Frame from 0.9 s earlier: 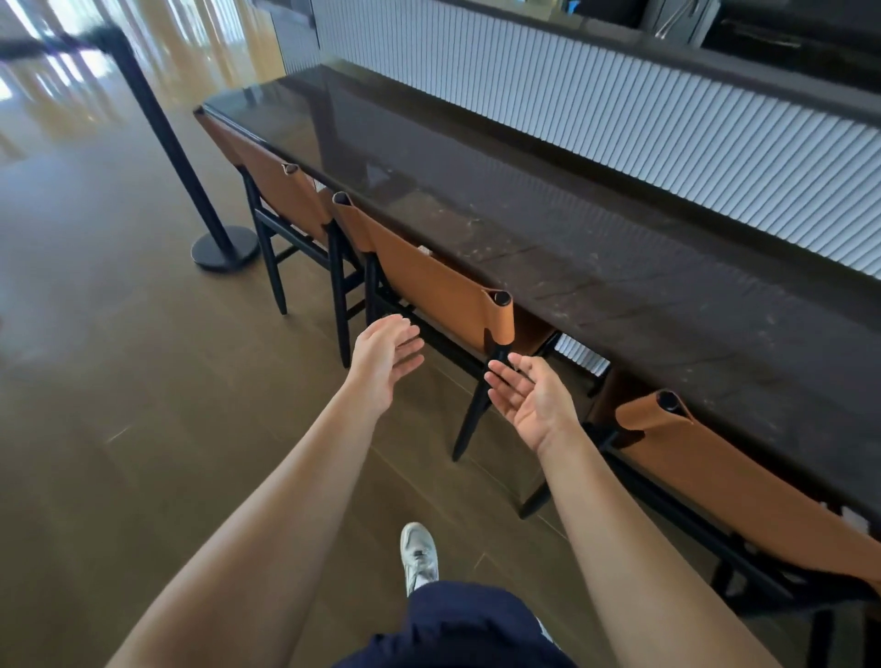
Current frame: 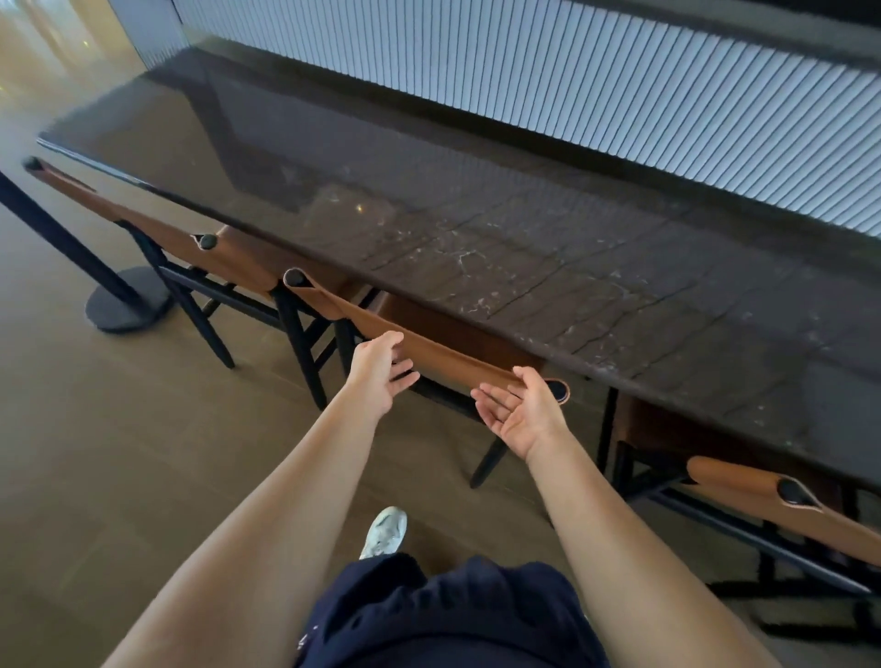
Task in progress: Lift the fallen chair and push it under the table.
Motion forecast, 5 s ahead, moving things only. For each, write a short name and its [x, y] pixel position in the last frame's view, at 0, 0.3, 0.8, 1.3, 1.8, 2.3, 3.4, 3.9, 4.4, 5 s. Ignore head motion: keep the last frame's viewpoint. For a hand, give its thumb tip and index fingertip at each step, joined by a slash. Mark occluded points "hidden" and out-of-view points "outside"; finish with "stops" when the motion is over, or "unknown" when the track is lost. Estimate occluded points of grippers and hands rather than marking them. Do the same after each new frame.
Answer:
tan leather chair with black frame: [427, 358] [433, 359] [434, 362] [475, 386] [463, 373] [466, 373] [492, 390] stops
left hand: [403, 337]/[394, 339] [373, 305]/[371, 309] [376, 316]/[380, 311] [426, 348]/[429, 337] [415, 325]/[415, 318] [416, 309]/[416, 316] [172, 358]/[185, 344] [44, 328]/[66, 325] [48, 243]/[65, 247] [68, 172]/[82, 190]
right hand: [507, 370]/[496, 379] [506, 358]/[496, 367] [503, 383]/[516, 376] [569, 411]/[584, 404] [552, 392]/[562, 390] [563, 380]/[555, 388] [335, 383]/[325, 378] [213, 322]/[198, 326] [179, 246]/[175, 263] [188, 218]/[198, 239]

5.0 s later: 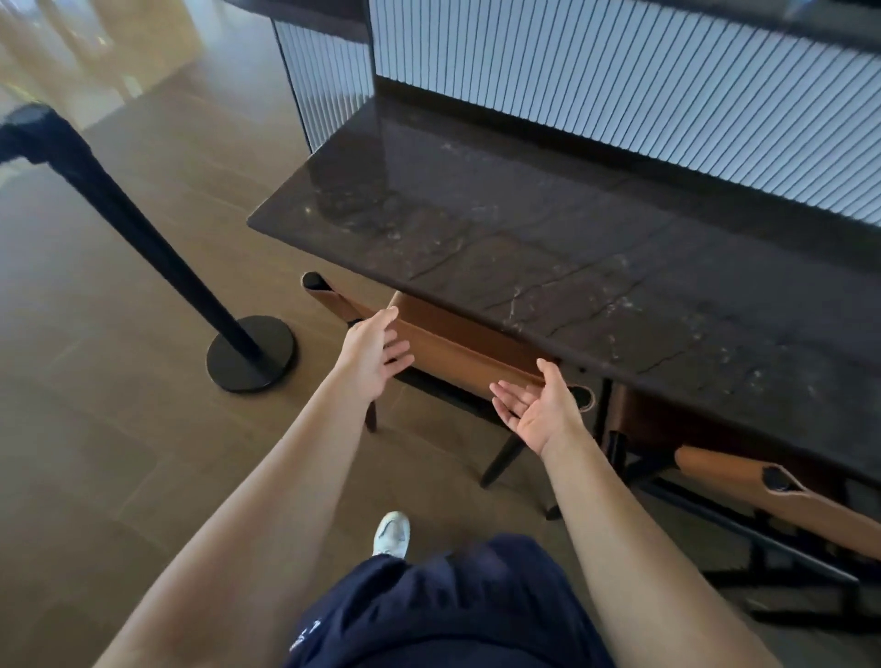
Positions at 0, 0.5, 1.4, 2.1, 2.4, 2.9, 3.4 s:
tan leather chair with black frame: [454, 361] [452, 362] [464, 379] [446, 359] [449, 361] [448, 360] [474, 373]
left hand: [399, 312]/[383, 319] [391, 293]/[380, 305] [410, 340]/[403, 329] [393, 311]/[392, 304] [393, 313]/[389, 305] [392, 316]/[387, 306] [422, 332]/[414, 322]
right hand: [531, 361]/[518, 374] [526, 365]/[518, 373] [552, 391]/[560, 383] [528, 368]/[527, 365] [528, 370]/[527, 367] [522, 379]/[538, 371] [560, 395]/[572, 389]

